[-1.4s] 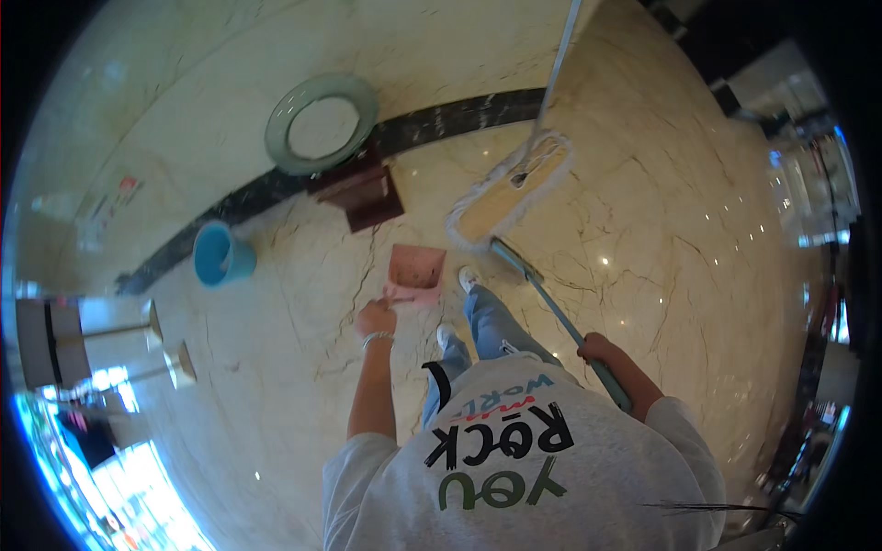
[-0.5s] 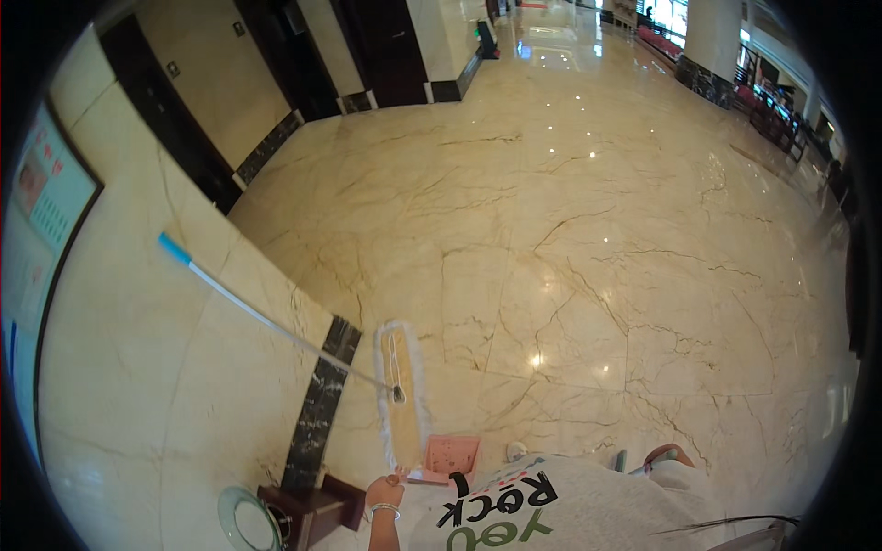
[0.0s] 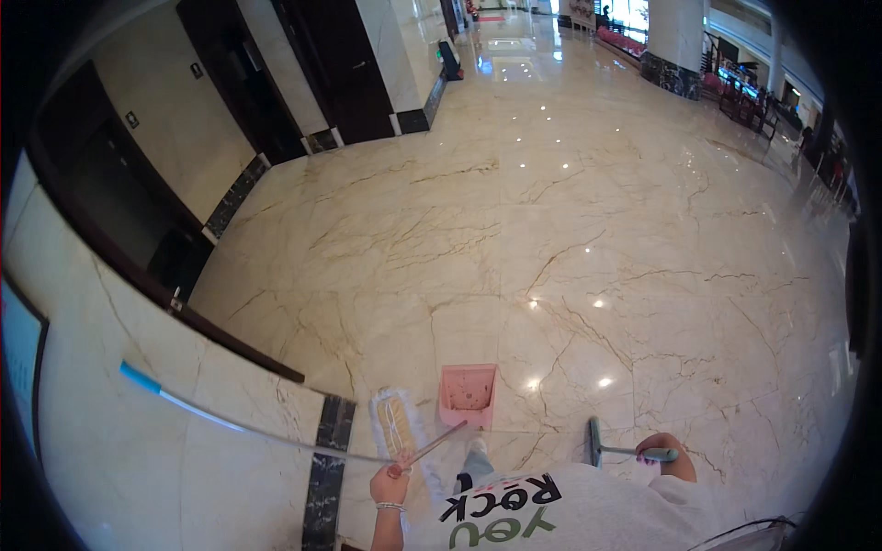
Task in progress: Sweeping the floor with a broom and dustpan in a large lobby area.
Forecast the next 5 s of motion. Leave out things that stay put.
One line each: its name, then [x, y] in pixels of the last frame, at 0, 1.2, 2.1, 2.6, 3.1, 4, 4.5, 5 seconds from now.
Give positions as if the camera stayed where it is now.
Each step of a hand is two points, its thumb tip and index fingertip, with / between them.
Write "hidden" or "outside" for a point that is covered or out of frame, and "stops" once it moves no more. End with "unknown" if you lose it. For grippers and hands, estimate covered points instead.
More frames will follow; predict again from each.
pink long-handled dustpan: [467, 394] [478, 211] [499, 134] [489, 120] [498, 100] [512, 84] [528, 77] [548, 76]
teal broom: [623, 450] [603, 276] [609, 190] [602, 174] [556, 148] [558, 100] [559, 109] [573, 82]
left hand: [401, 477]/[397, 476] [428, 224]/[424, 227] [471, 136]/[467, 141] [468, 124]/[465, 127] [477, 102]/[474, 104] [487, 81]/[486, 82] [504, 72]/[503, 72] [519, 69]/[518, 70]
right hand: [643, 460]/[644, 455] [610, 278]/[610, 282] [591, 198]/[592, 199] [584, 179]/[586, 179] [571, 155]/[571, 155] [559, 101]/[559, 99] [557, 108]/[556, 110] [572, 83]/[573, 81]

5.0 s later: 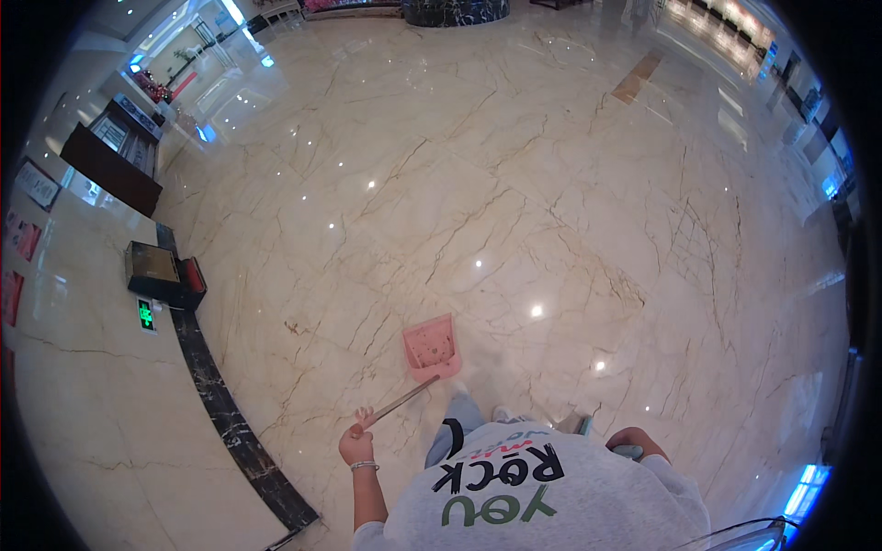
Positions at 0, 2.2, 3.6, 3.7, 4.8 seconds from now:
pink long-handled dustpan: [431, 349] [401, 67] [412, 24] [410, 20] outside
teal broom: [606, 444] [534, 88] [473, 30] [475, 26] [468, 4]
left hand: [365, 436]/[362, 431] [369, 77]/[366, 80] [381, 28]/[379, 30] [384, 22]/[382, 24] outside/[398, 1]
right hand: [607, 449]/[613, 454] [514, 92]/[516, 93] [479, 28]/[481, 26] [477, 25]/[478, 24] [472, 2]/[474, 2]

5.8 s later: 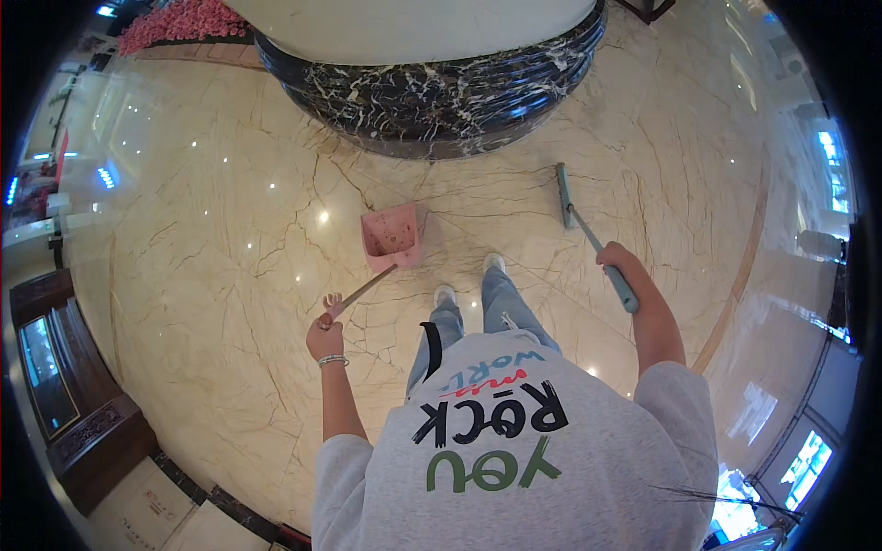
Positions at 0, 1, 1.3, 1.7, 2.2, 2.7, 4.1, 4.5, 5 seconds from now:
pink long-handled dustpan: [391, 237] [425, 237] [415, 242] [405, 254] [394, 260] [384, 266] [402, 254] [411, 251] [412, 254]
teal broom: [594, 241] [524, 258] [499, 275] [503, 279] [496, 256] [463, 296] [465, 292] [470, 284] [487, 296]
left hand: [335, 324]/[330, 325] [391, 295]/[387, 295] [393, 268]/[390, 270] [386, 270]/[382, 272] [371, 303]/[369, 302] [371, 287]/[367, 291] [372, 287]/[366, 296] [373, 281]/[366, 294] [396, 278]/[388, 282]
right hand: [597, 261]/[602, 265] [521, 304]/[525, 304] [513, 326]/[520, 313] [540, 315]/[542, 306] [502, 300]/[509, 298] [484, 338]/[488, 335] [492, 291]/[499, 291] [495, 280]/[499, 280] [516, 289]/[519, 288]

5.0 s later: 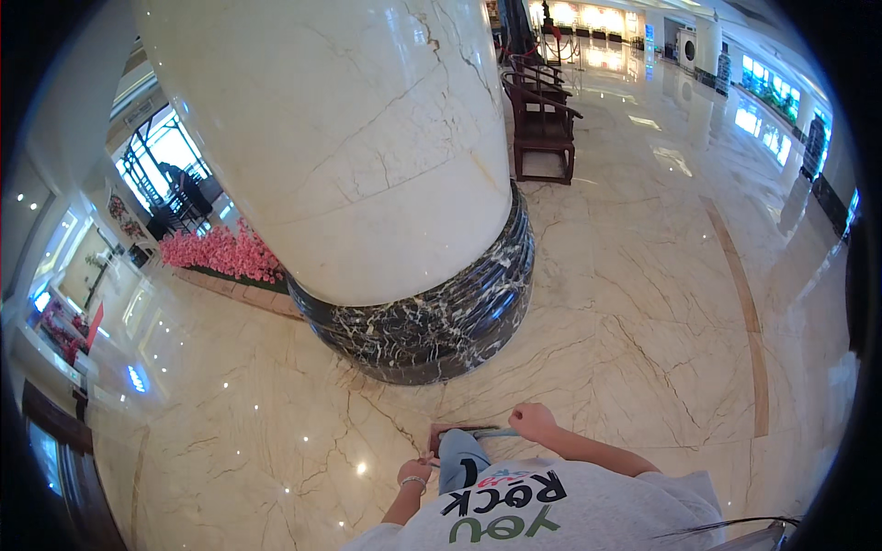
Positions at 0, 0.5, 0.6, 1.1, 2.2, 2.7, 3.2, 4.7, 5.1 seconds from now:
pink long-handled dustpan: [437, 437] [438, 438] [439, 439] [428, 447] [440, 432] [438, 430] [424, 430] [413, 431] [412, 432]
teal broom: [493, 433] [500, 438] [499, 438] [494, 443] [495, 430] [499, 426] [494, 425] [478, 428] [474, 424]
left hand: [427, 455]/[423, 464] [419, 459]/[415, 469] [420, 462]/[415, 472] [415, 461]/[413, 475] [407, 465]/[403, 470] [408, 461]/[404, 475] [414, 469]/[410, 473] [406, 470]/[401, 473] [405, 470]/[401, 474]

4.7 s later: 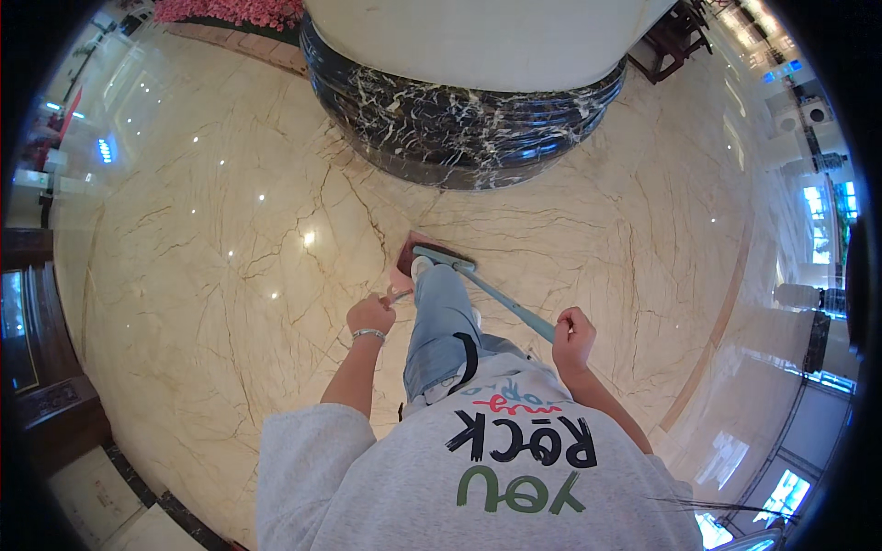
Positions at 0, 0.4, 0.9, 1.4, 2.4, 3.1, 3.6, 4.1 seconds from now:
teal broom: [504, 300] [504, 295] [501, 290] [502, 281] [496, 277] [496, 285] [500, 284] [493, 262]
right hand: [564, 320]/[562, 321] [561, 313]/[558, 314] [555, 308]/[552, 308] [561, 297]/[559, 297] [558, 288]/[556, 288] [552, 291]/[550, 292] [558, 290]/[555, 290] [549, 262]/[546, 262]

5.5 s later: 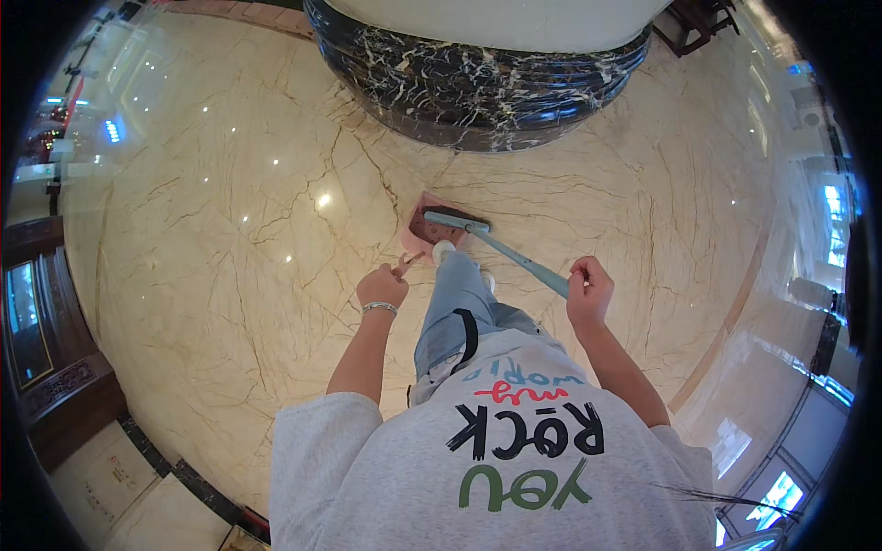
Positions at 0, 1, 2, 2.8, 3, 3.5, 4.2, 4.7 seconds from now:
pink long-handled dustpan: [427, 226] [421, 223] [408, 239] stops
teal broom: [518, 258] [505, 249] [489, 274] [480, 268] [478, 264] [482, 264] stops
right hand: [577, 273]/[575, 272] [565, 265]/[563, 263] [565, 297]/[562, 296] [549, 283]/[547, 281] [539, 277]/[538, 276] [538, 276]/[536, 274] [550, 286]/[547, 284] [545, 284]/[543, 283]

